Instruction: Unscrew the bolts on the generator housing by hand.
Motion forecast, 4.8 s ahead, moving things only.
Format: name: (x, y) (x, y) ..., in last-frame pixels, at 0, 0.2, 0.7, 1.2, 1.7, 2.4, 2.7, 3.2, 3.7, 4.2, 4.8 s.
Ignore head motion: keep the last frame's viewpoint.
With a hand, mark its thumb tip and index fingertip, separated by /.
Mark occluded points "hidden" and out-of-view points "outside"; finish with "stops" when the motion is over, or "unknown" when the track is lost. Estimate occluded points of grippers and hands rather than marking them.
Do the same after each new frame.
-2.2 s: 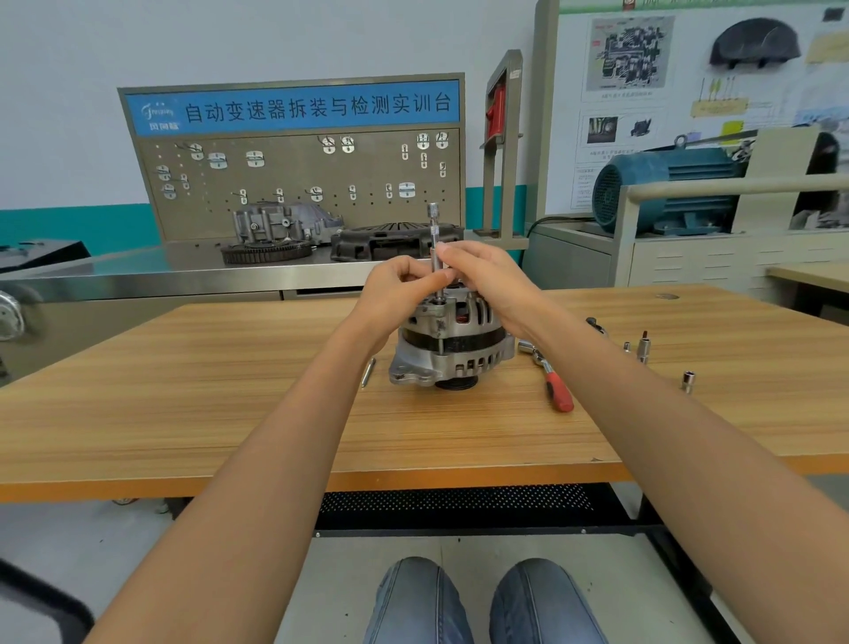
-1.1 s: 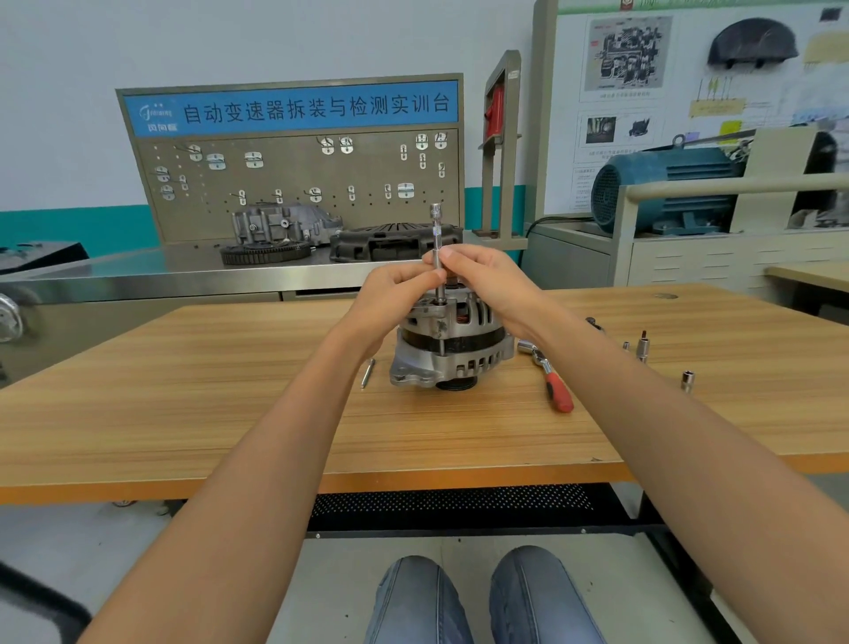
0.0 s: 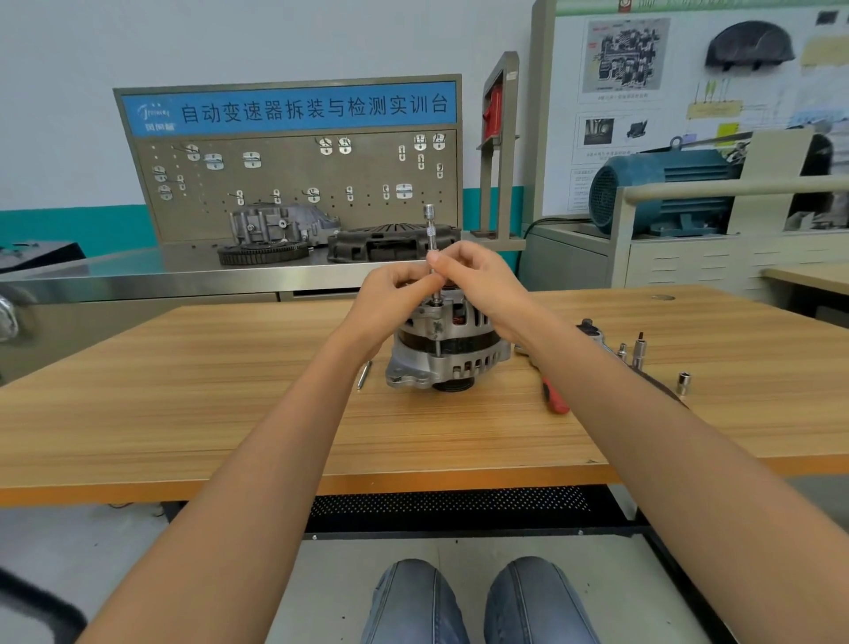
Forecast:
right hand: (426, 255)/(427, 267) (433, 255)/(416, 258) stops

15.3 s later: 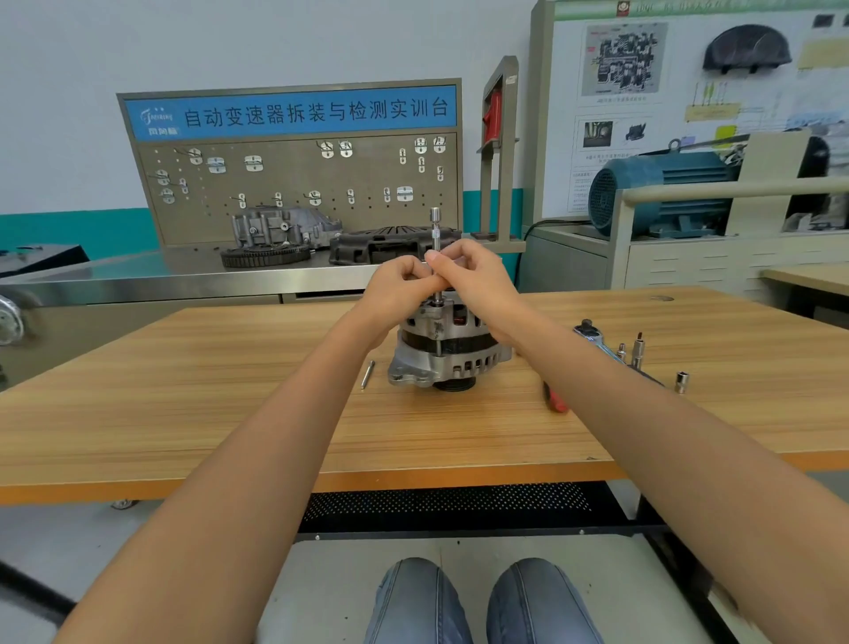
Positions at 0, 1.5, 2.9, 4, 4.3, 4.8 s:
silver socket with extension bar: (436, 251) (433, 253) (432, 250) (465, 249) stops
long steel bolt: (439, 332) (437, 330) (437, 329) (366, 273) (346, 379) (359, 380)
left hand: (450, 276)/(430, 284) (451, 269)/(432, 281) (443, 298)/(438, 301) (345, 248)/(349, 255) (352, 349)/(347, 359) (377, 351)/(351, 365)
right hand: (427, 253)/(429, 261) (421, 246)/(418, 248) (422, 248)/(409, 259) (465, 234)/(446, 254) (464, 236)/(446, 256) (467, 240)/(451, 260)

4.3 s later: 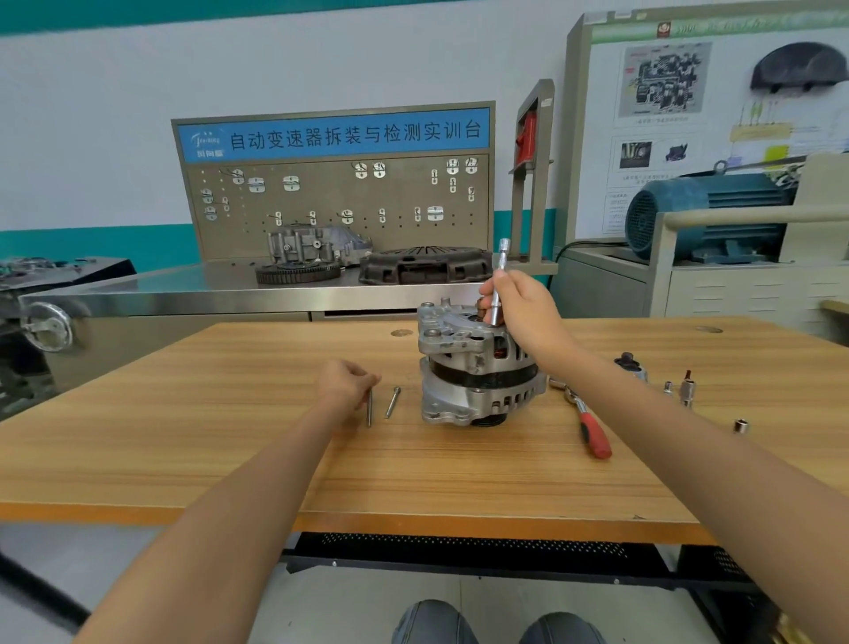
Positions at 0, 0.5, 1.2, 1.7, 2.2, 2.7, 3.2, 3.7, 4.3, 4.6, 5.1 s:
silver socket with extension bar: (499, 283) (503, 284) (554, 317) (577, 316) (560, 306) (555, 276) (499, 295) (495, 294) (488, 296) stops
silver generator (alternator): (480, 367) (480, 367) (483, 365) (489, 362) (490, 362) (499, 362) (489, 365) stops
long steel bolt: (370, 406) (383, 407) stops
long steel bolt: hidden hidden hidden hidden hidden (511, 373) (511, 373) (511, 373) (504, 377) (496, 378) (491, 379)
left hand: (378, 375)/(372, 385) (403, 378)/(376, 391) (386, 299)/(390, 297) (439, 313)/(451, 298) (454, 308)/(464, 315) (484, 325)/(484, 306) (470, 326)/(479, 310) (476, 284)/(498, 272) (493, 284)/(502, 277) (497, 286)/(497, 278) (497, 280)/(476, 281)
right hand: (498, 265)/(479, 286) (502, 270)/(484, 290) (551, 306)/(530, 327) (578, 305)/(556, 321) (558, 303)/(552, 323) (550, 278)/(531, 296) (491, 285)/(481, 302) (487, 288)/(474, 309) (466, 309)/(488, 319) (466, 311)/(489, 330) (457, 314)/(473, 313)

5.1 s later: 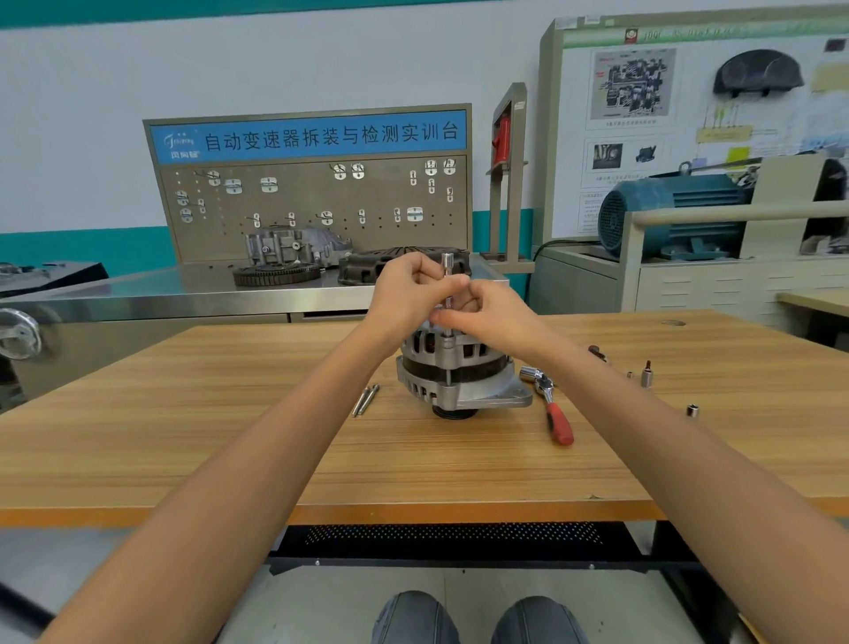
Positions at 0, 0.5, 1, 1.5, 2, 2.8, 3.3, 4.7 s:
left hand: (463, 278)/(442, 279) (450, 286)/(469, 278) (463, 289)/(464, 295) (456, 293)/(467, 292) (467, 292)/(455, 297) (462, 285)/(458, 295) (460, 286)/(468, 285) (452, 280)/(469, 279)
right hand: (425, 311)/(441, 310) (440, 306)/(455, 327) (438, 312)/(458, 318) (445, 309)/(452, 326) (436, 317)/(440, 313) (432, 315)/(445, 317) (439, 312)/(445, 329) (441, 312)/(453, 331)

